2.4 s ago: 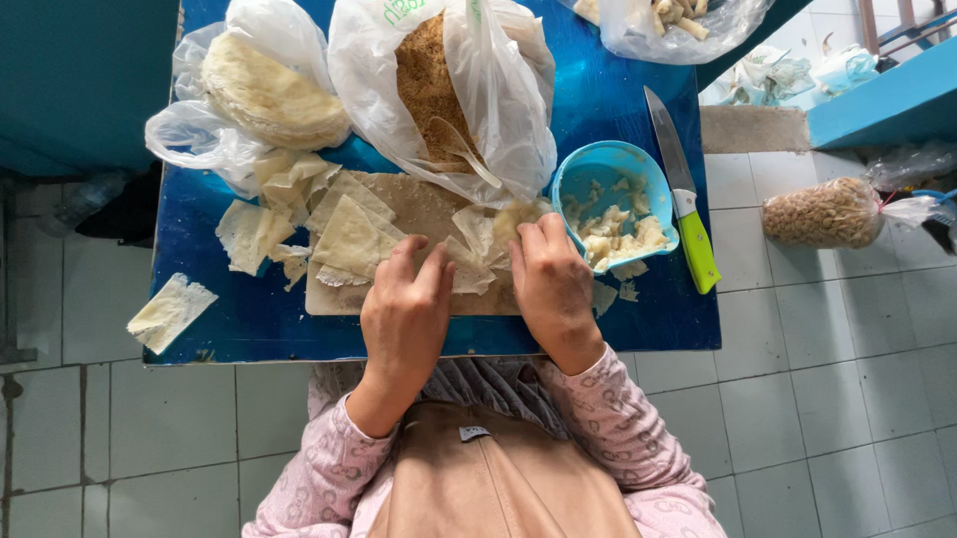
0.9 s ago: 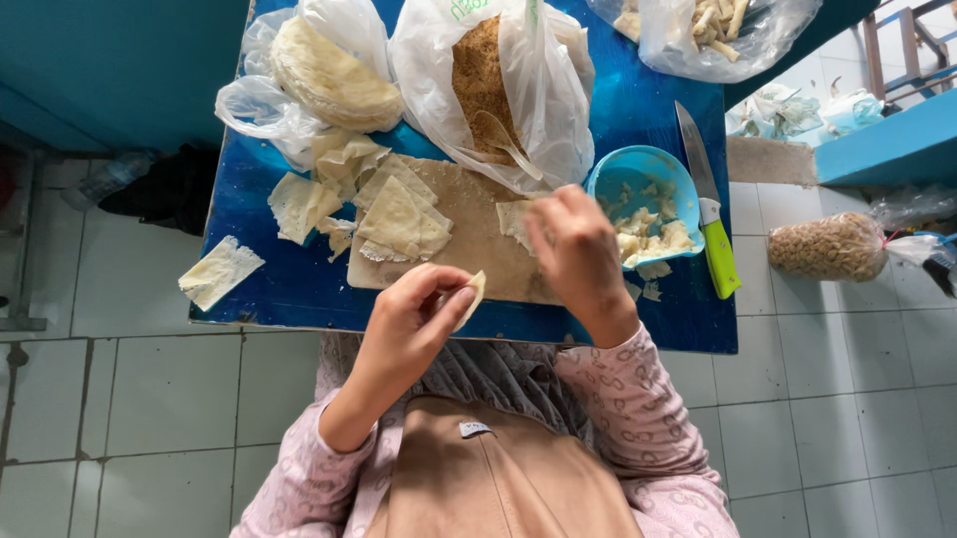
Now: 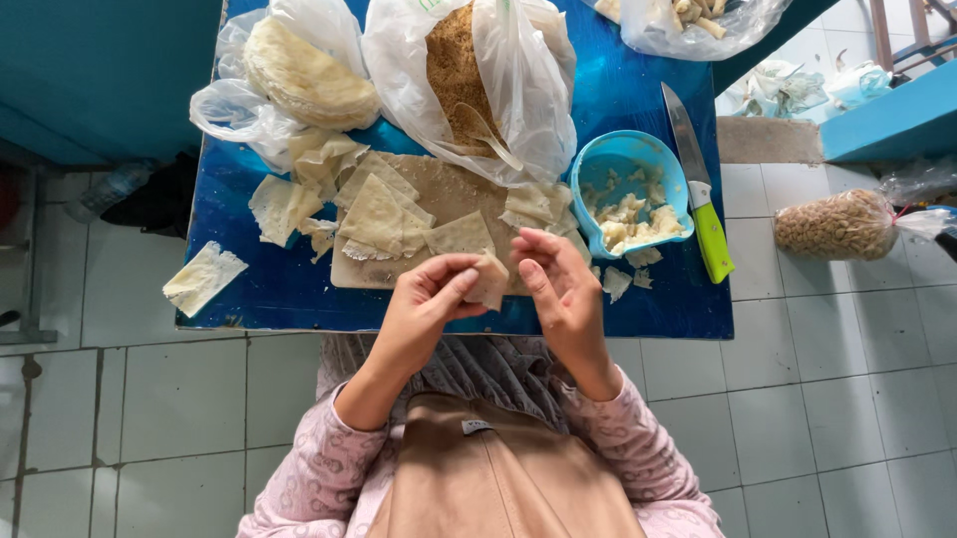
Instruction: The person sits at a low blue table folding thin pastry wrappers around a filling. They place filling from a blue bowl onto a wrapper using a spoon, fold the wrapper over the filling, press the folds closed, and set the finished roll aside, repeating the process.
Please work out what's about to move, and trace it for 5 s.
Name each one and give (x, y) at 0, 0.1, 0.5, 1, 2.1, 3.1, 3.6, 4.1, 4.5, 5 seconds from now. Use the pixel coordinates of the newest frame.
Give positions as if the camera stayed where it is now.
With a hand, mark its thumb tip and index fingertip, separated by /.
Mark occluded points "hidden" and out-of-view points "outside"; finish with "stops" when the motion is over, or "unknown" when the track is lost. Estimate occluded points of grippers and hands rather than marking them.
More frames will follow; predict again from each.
thin pastry wrapper piece: (487, 281) (499, 295) (472, 260) (467, 253) (472, 259) (489, 247) stops
left hand: (470, 276)/(484, 264) (481, 284)/(494, 270) (454, 268)/(451, 248) (452, 232)/(441, 214) (460, 238)/(445, 237) (469, 277)/(479, 252) (464, 265)/(464, 244) (455, 270)/(454, 252) (468, 276)/(467, 257) (470, 269)/(465, 252)
right hand: (521, 266)/(518, 239) (516, 275)/(504, 245) (494, 256)/(496, 224) (489, 266)/(506, 260) (478, 233)/(492, 233) (510, 178)/(514, 170) (549, 183)/(556, 160) (603, 269)/(611, 249) (534, 260)/(500, 218) (618, 254)/(582, 212)

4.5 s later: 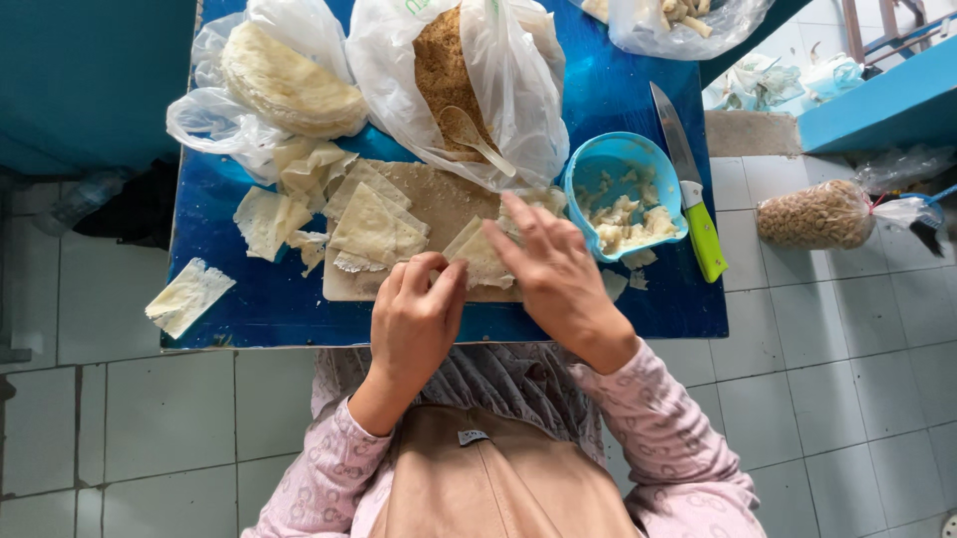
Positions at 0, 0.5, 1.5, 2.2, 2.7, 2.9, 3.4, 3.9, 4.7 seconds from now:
translucent plastic spoon: (474, 140) (474, 140) (470, 128) (521, 257) (512, 229) (461, 145) stops
left hand: (461, 281)/(460, 263) (463, 274)/(457, 257) (460, 263)/(448, 223) (464, 269)/(446, 224) (474, 269)/(456, 220) (476, 256)/(469, 221) (481, 271)/(477, 262) (474, 273)/(473, 245) (478, 257)/(468, 251)
right hand: (527, 262)/(492, 221) (611, 255)/(574, 214) (489, 124)/(491, 129) (562, 273)/(561, 271) (530, 279)/(528, 273) (519, 208)/(506, 168) (513, 248)/(518, 238) (499, 264)/(501, 254) (495, 270)/(498, 260)

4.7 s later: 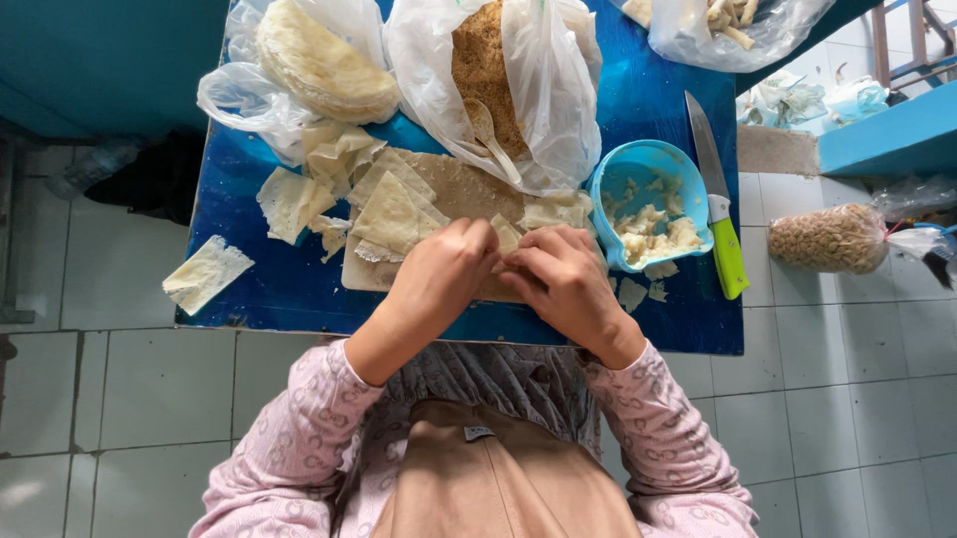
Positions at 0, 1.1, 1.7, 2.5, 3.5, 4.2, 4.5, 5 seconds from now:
thin pastry wrapper piece: (502, 244) (499, 237) (497, 232) (487, 270) (489, 266) (482, 254) (482, 249) (834, 54)
left hand: (495, 254)/(485, 248) (491, 245)/(486, 242) (491, 241)/(479, 234) (463, 284)/(462, 278) (475, 287)/(472, 273) (462, 285)/(480, 245) (452, 264)/(466, 219) (438, 253)/(413, 204)
right hand: (511, 270)/(515, 259) (512, 250)/(510, 244) (504, 252)/(506, 238) (499, 283)/(501, 271) (502, 283)/(498, 270) (505, 270)/(495, 238) (497, 264)/(495, 242) (819, 84)/(856, 75)

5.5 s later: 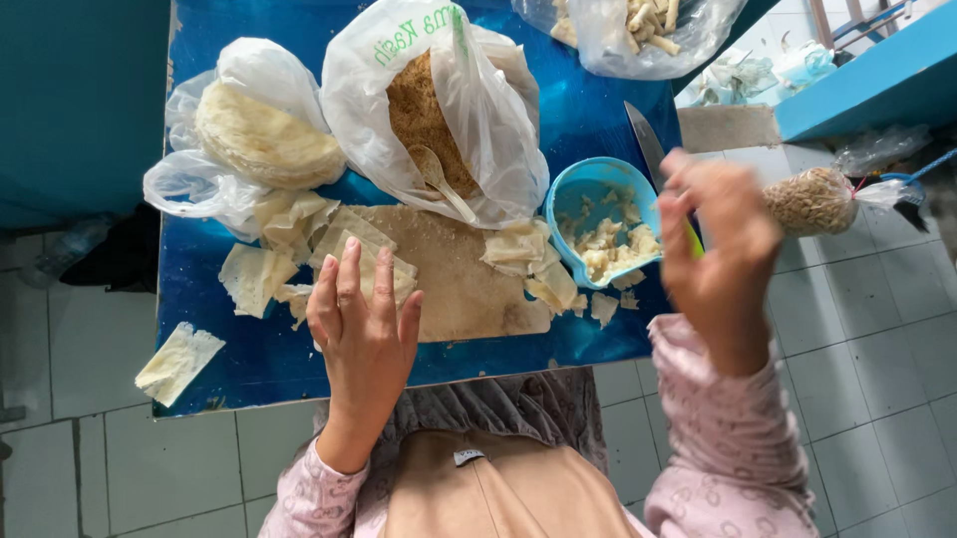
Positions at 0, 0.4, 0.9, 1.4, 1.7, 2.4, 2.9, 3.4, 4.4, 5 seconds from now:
thin pastry wrapper piece: (513, 248) (498, 246) (473, 276) (480, 285) (478, 302) (465, 281) (469, 275) (469, 275) (469, 275) hidden
thin pastry wrapper piece: hidden hidden hidden hidden hidden (504, 250) (504, 250) (504, 250) (478, 303) (469, 276)
left hand: (415, 292)/(386, 253) (428, 297)/(418, 267) (462, 263)/(484, 237) (449, 275)/(468, 253) (471, 291)/(478, 259) (420, 285)/(411, 253) (421, 307)/(431, 288) (463, 295)/(469, 278) (471, 301)/(481, 280) (452, 279)/(445, 251)
right hand: (667, 190)/(674, 173) (497, 258)/(501, 244) (517, 291)/(508, 283) (516, 274)/(501, 277) (522, 283)/(507, 275) (448, 344)/(457, 294) (561, 287)/(564, 292) (537, 292)/(530, 269) (494, 296)/(489, 286) (492, 272)/(489, 262)

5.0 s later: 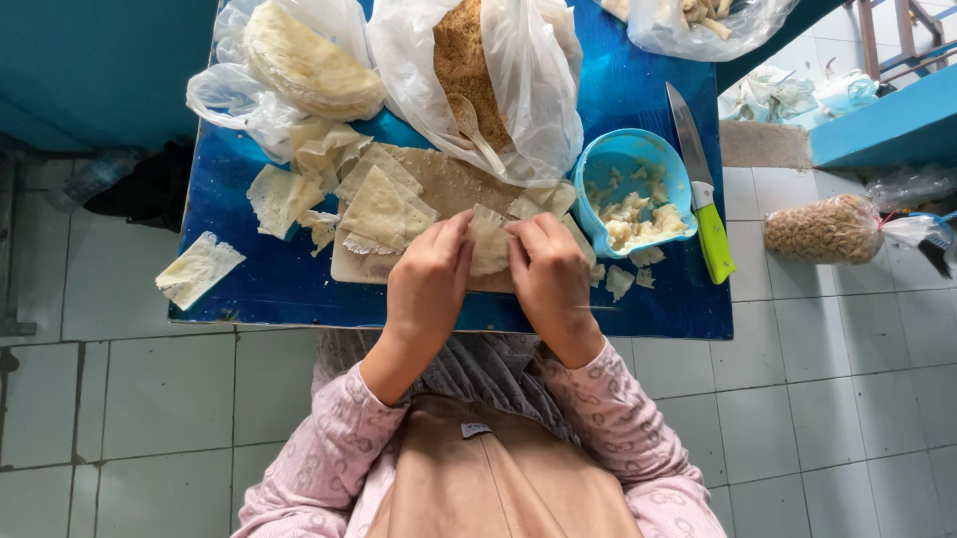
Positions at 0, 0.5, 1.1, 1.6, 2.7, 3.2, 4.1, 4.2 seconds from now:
translucent plastic spoon: (477, 136) (477, 136) (477, 136) (477, 136) (491, 107) (491, 105) (513, 255) (515, 253)
left hand: (471, 240)/(467, 210) (462, 257)/(440, 248) (457, 246)/(431, 220) (466, 243)/(447, 236) (464, 237)/(462, 209) (448, 239)/(436, 198) (449, 252)/(433, 216) (449, 250)/(433, 213)
right hand: (510, 239)/(509, 228) (610, 268)/(614, 246) (515, 241)/(471, 203) (518, 235)/(481, 198) (524, 93)/(520, 95) (526, 99)/(521, 99) (557, 279)/(555, 268) (563, 272)/(561, 263)

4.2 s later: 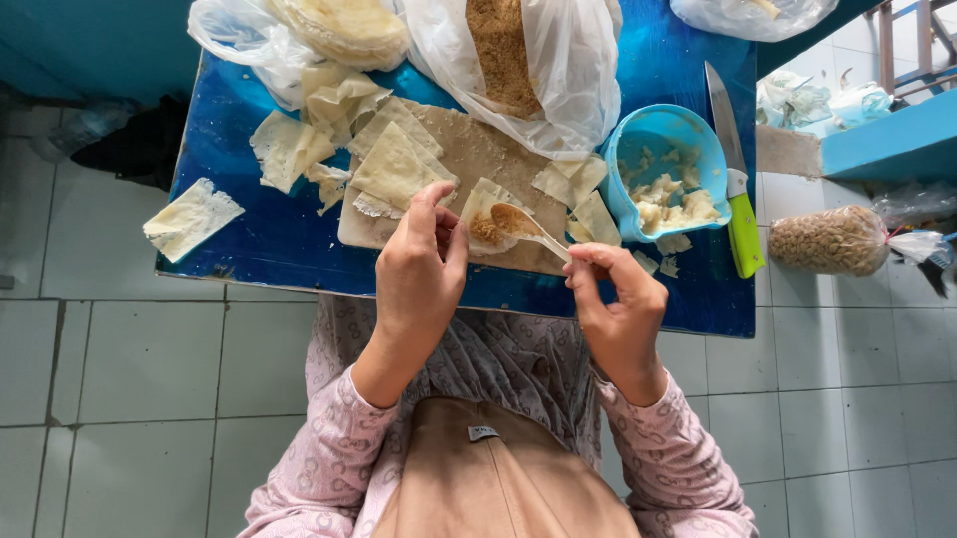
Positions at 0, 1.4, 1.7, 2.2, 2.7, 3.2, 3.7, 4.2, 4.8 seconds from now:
translucent plastic spoon: (532, 232) (541, 126) stops
thin pastry wrapper piece: (492, 217) (489, 214) (489, 214) (485, 204) (483, 198) (484, 194) (479, 194) (485, 191) (483, 198)
left hand: (461, 225)/(447, 183) (480, 224)/(473, 223) (478, 232)/(476, 219) (467, 238)/(473, 216) (475, 231)/(470, 217) (468, 220)/(472, 208) (467, 202)/(470, 182) (476, 202)/(467, 196) (470, 214)/(470, 203)
right hand: (579, 257)/(578, 247) (505, 216)/(509, 194) (521, 238)/(497, 214) (501, 222)/(507, 214) (494, 217)/(495, 209) (492, 200)/(500, 192) (492, 202)/(493, 193) (494, 207)/(493, 195) (493, 217)/(487, 203)

